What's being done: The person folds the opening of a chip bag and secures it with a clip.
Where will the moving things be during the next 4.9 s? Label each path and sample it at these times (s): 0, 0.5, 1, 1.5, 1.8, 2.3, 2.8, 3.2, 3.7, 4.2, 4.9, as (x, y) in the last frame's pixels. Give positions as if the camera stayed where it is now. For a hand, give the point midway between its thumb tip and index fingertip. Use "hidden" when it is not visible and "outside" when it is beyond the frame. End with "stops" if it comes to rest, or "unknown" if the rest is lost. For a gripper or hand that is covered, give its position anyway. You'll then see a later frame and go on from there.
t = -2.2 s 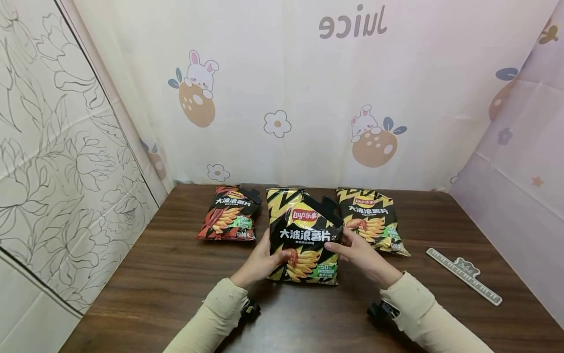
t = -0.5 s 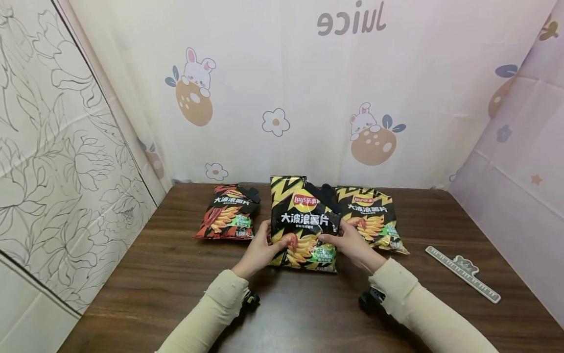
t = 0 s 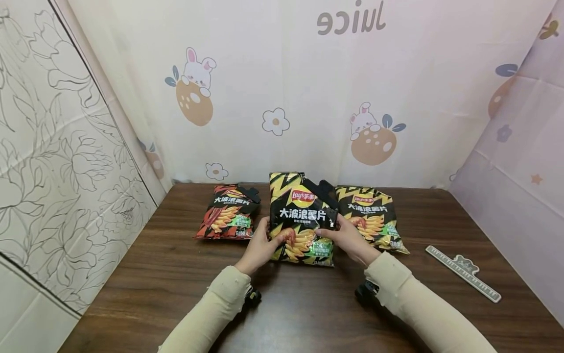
left hand: (289, 228) (289, 224) (288, 220) (286, 218) (286, 218) (286, 219) (285, 217) (285, 216) (284, 215) (285, 216) (300, 205)
right hand: (329, 222) (329, 217) (328, 215) (327, 215) (330, 213) (330, 212) (330, 212) (329, 213) (329, 212) (330, 209) (342, 200)

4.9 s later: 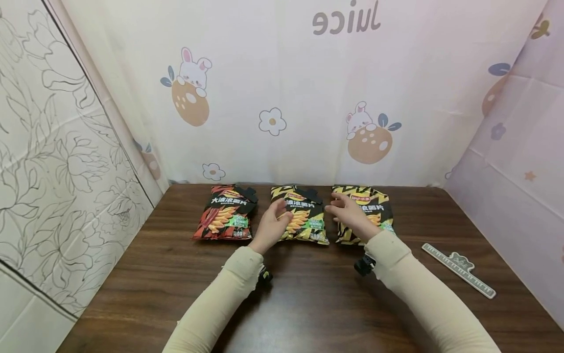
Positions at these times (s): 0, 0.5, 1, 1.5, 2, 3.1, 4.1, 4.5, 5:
left hand: (297, 205) (316, 213) (332, 224) (347, 230) (356, 231) (358, 234) (353, 236) stops
right hand: (338, 200) (362, 196) (389, 199) (399, 203) (401, 209) stops

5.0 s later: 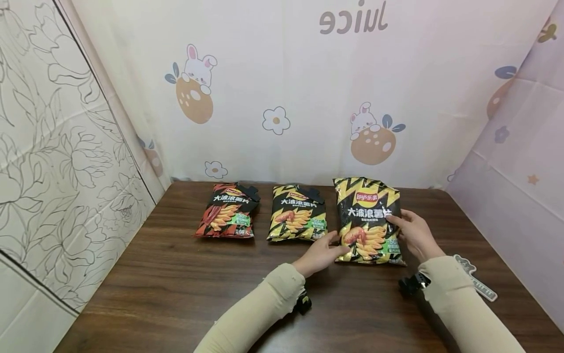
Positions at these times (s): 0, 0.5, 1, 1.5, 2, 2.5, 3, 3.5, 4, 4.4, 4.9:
yellow and black chip bag: (368, 222) (367, 222) (362, 226) (354, 230) (346, 232) (336, 232) (330, 234) (324, 235) (317, 236) (312, 238) (307, 240)
left hand: (353, 240) (350, 240) (347, 242) (338, 238) (330, 233) (321, 232) (318, 232) (314, 234) (308, 237) (301, 238) (297, 239)
right hand: (402, 212) (397, 213) (393, 216) (387, 219) (379, 221) (370, 223) (363, 224) (357, 225) (350, 226) (344, 227) (345, 226)

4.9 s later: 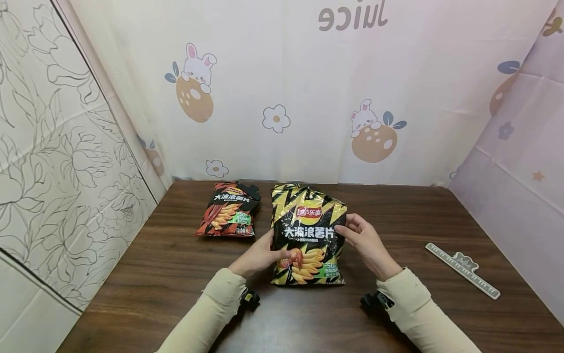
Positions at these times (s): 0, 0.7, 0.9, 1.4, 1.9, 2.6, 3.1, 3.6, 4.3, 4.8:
left hand: (298, 238) (295, 238) (294, 238) (294, 238) (287, 228) (271, 195) (295, 186) (322, 188) (329, 199) (329, 196)
right hand: (346, 225) (352, 211) stops

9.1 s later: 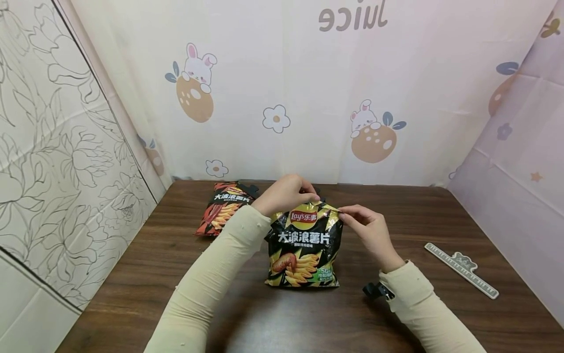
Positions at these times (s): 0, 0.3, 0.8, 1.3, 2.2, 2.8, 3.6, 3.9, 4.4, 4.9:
right hand: (349, 213) (350, 209) (343, 211) (341, 214) (341, 213) (341, 214) (348, 215) (360, 214) (389, 213) (425, 218)

